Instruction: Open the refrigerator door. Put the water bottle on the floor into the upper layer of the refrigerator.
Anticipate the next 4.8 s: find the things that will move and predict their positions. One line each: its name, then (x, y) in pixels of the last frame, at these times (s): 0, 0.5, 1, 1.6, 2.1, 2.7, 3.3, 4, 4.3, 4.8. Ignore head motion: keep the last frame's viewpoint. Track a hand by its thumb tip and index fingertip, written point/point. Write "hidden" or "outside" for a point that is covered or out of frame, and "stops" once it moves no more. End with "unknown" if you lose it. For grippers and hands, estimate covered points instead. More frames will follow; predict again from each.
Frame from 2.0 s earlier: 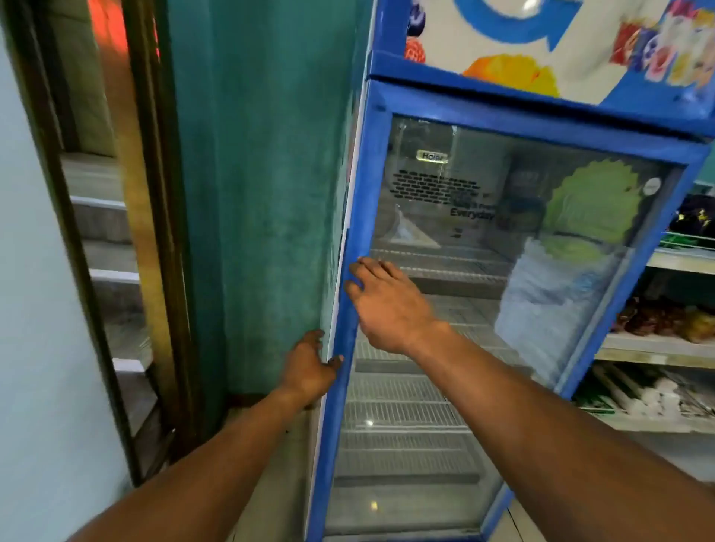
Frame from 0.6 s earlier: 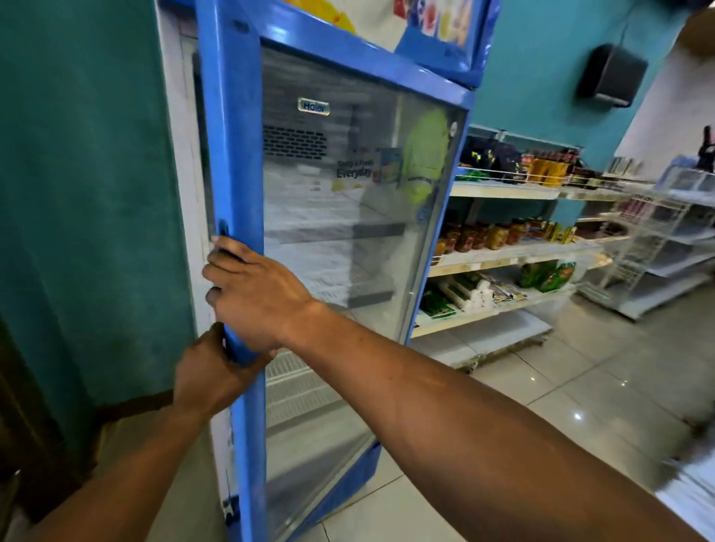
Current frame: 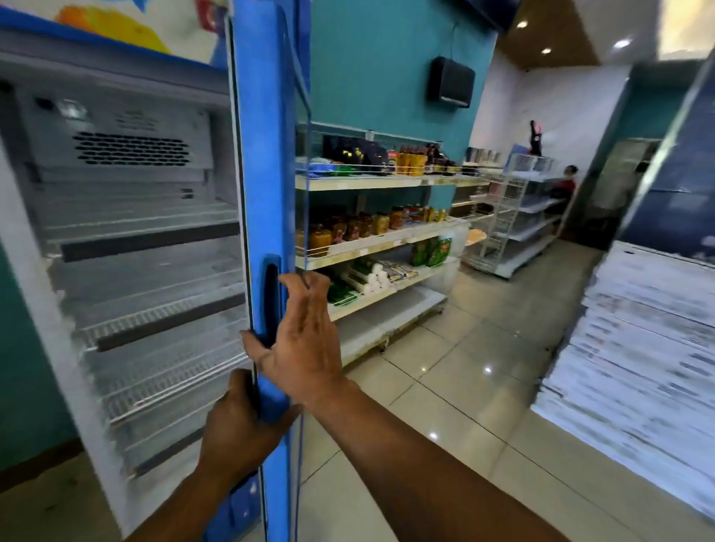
blue-framed glass refrigerator door: (281, 302) (356, 279) (380, 278) (381, 280) (386, 278) (260, 484) stops
left hand: (299, 408)/(260, 390) (391, 397)/(382, 383) (428, 408)/(420, 388) (448, 400)/(434, 382) (443, 404)/(429, 372) (261, 516)/(246, 491) outside outside outside outside
right hand: (242, 334)/(280, 275) (370, 353)/(399, 335) (422, 344)/(442, 333) (440, 340)/(456, 328) (446, 334)/(465, 296) (279, 478)/(275, 462) outside outside outside outside

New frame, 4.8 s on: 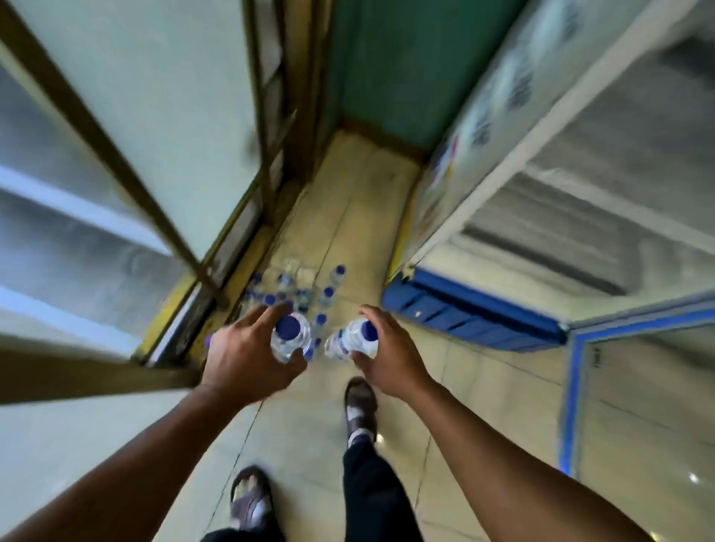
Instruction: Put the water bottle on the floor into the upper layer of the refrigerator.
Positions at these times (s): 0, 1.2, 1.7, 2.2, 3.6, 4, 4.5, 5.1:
small water bottle with blue cap: (290, 338) outside outside outside outside outside outside outside
small water bottle with blue cap: (351, 340) outside outside outside outside outside outside outside

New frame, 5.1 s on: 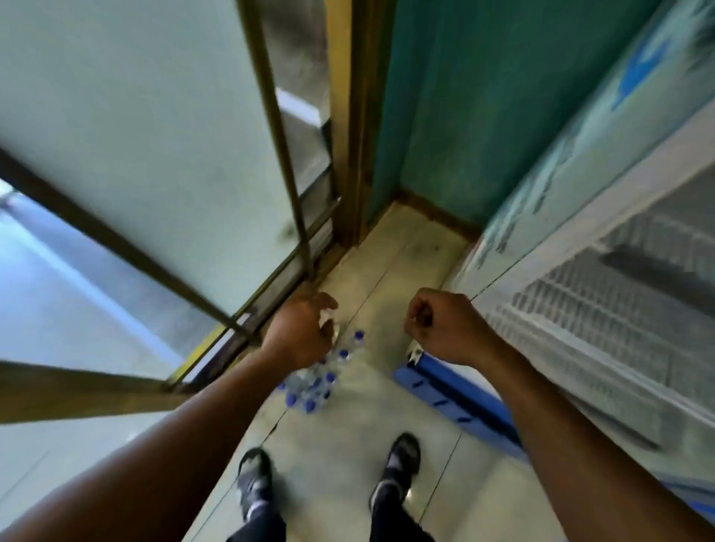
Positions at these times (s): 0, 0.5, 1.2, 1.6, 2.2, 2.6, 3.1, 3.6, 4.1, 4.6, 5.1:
small water bottle with blue cap: hidden (241, 407) (245, 415) (293, 338) hidden hidden outside outside outside outside outside
small water bottle with blue cap: hidden (282, 396) (282, 405) (342, 353) hidden hidden hidden hidden hidden hidden hidden
left hand: (321, 330)/(326, 314) (238, 426)/(231, 405) (248, 426)/(249, 399) (304, 355)/(301, 314) unknown
right hand: (397, 334)/(403, 331) (286, 414)/(294, 397) (283, 417)/(293, 398) (348, 368)/(369, 332) unknown

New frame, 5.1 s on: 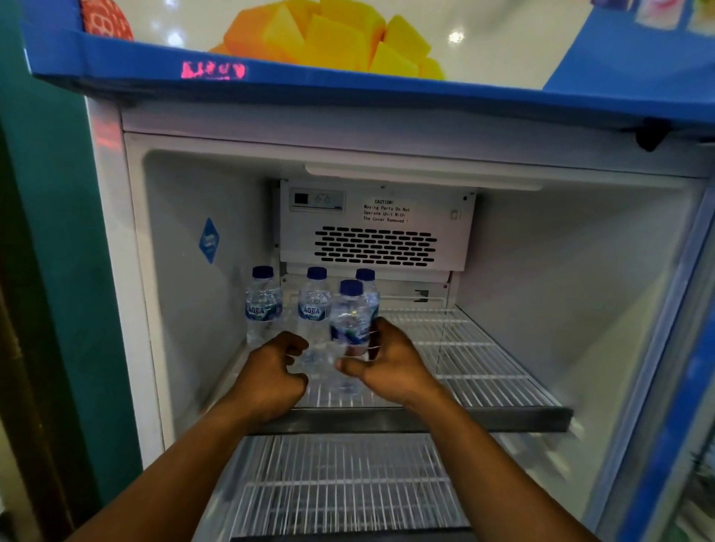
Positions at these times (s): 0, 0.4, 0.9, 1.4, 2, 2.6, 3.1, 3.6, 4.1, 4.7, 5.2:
small water bottle with blue cap: (350, 334) (415, 316) (408, 316) (405, 316) hidden hidden hidden hidden (406, 312) stops
small water bottle with blue cap: outside outside outside outside outside outside outside outside outside (314, 349) (359, 340)
small water bottle with blue cap: hidden hidden hidden hidden hidden outside outside outside outside (483, 344) (458, 323)
left hand: (303, 380)/(308, 343) (325, 376)/(319, 350) (324, 377)/(318, 352) (318, 375)/(320, 355) outside outside outside outside outside (336, 327)/(319, 281) (374, 328)/(360, 290)
right hand: (333, 365)/(349, 328) (398, 333)/(423, 315) (392, 344)/(414, 320) (392, 352)/(428, 325) outside outside outside outside outside (486, 298)/(488, 297) (447, 306)/(455, 290)

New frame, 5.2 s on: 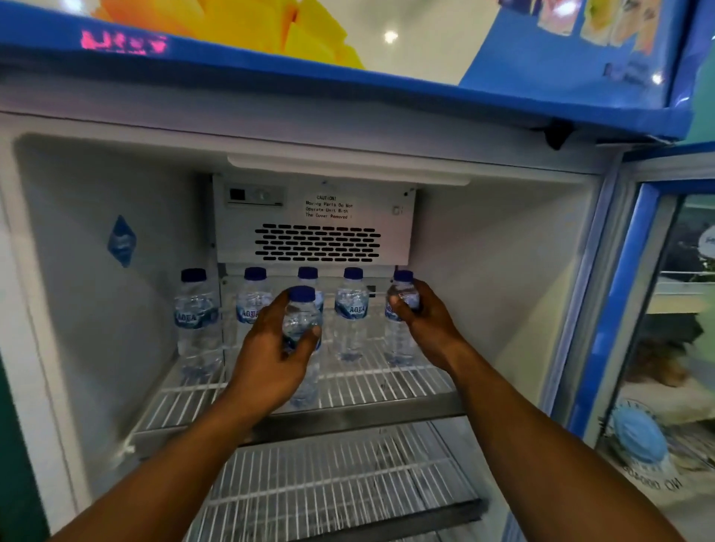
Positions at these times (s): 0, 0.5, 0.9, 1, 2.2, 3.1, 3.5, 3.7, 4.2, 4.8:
small water bottle with blue cap: (301, 341) (305, 342) (304, 342) (305, 342) (304, 341) (360, 327) (433, 311) stops
small water bottle with blue cap: (401, 316) (402, 315) (401, 313) (401, 312) (391, 309) stops
left hand: (316, 328)/(301, 289) (328, 354)/(303, 308) (331, 371)/(304, 319) (331, 371)/(304, 320) (332, 383)/(305, 327) (332, 390)/(312, 324) (328, 382)/(318, 347) (326, 380)/(318, 349) (322, 377)/(318, 351) (204, 539)/(223, 529)
right hand: (390, 300)/(398, 284) (382, 341)/(408, 309) (377, 338)/(407, 311) (377, 338)/(405, 311) (381, 345)/(395, 323) (351, 345)/(368, 318) (420, 324)/(439, 306) (422, 321)/(440, 305) (416, 338)/(436, 324) (275, 503)/(260, 509)

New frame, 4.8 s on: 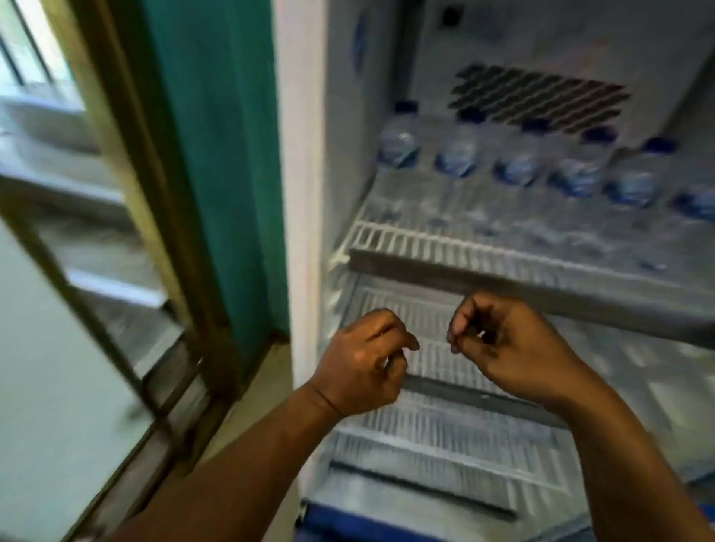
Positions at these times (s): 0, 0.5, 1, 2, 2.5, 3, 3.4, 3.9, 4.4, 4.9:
small water bottle with blue cap: hidden outside outside outside outside (274, 353) (428, 143) (411, 174) (404, 183) (396, 181)
small water bottle with blue cap: hidden outside outside outside (128, 538) (462, 321) (575, 191) (515, 197) (497, 197) (492, 199)
left hand: (396, 347)/(412, 347) outside outside outside outside/(141, 538) (307, 413)/(290, 317) (477, 133)/(461, 76) (444, 164)/(421, 123) (423, 222)/(399, 186) (419, 225)/(388, 184)
right hand: (467, 344)/(460, 343) (234, 524)/(230, 523) outside outside outside/(187, 513) (453, 326)/(498, 280) (557, 189)/(600, 148) (496, 193)/(526, 163) (482, 193)/(514, 162) (469, 220)/(517, 164)

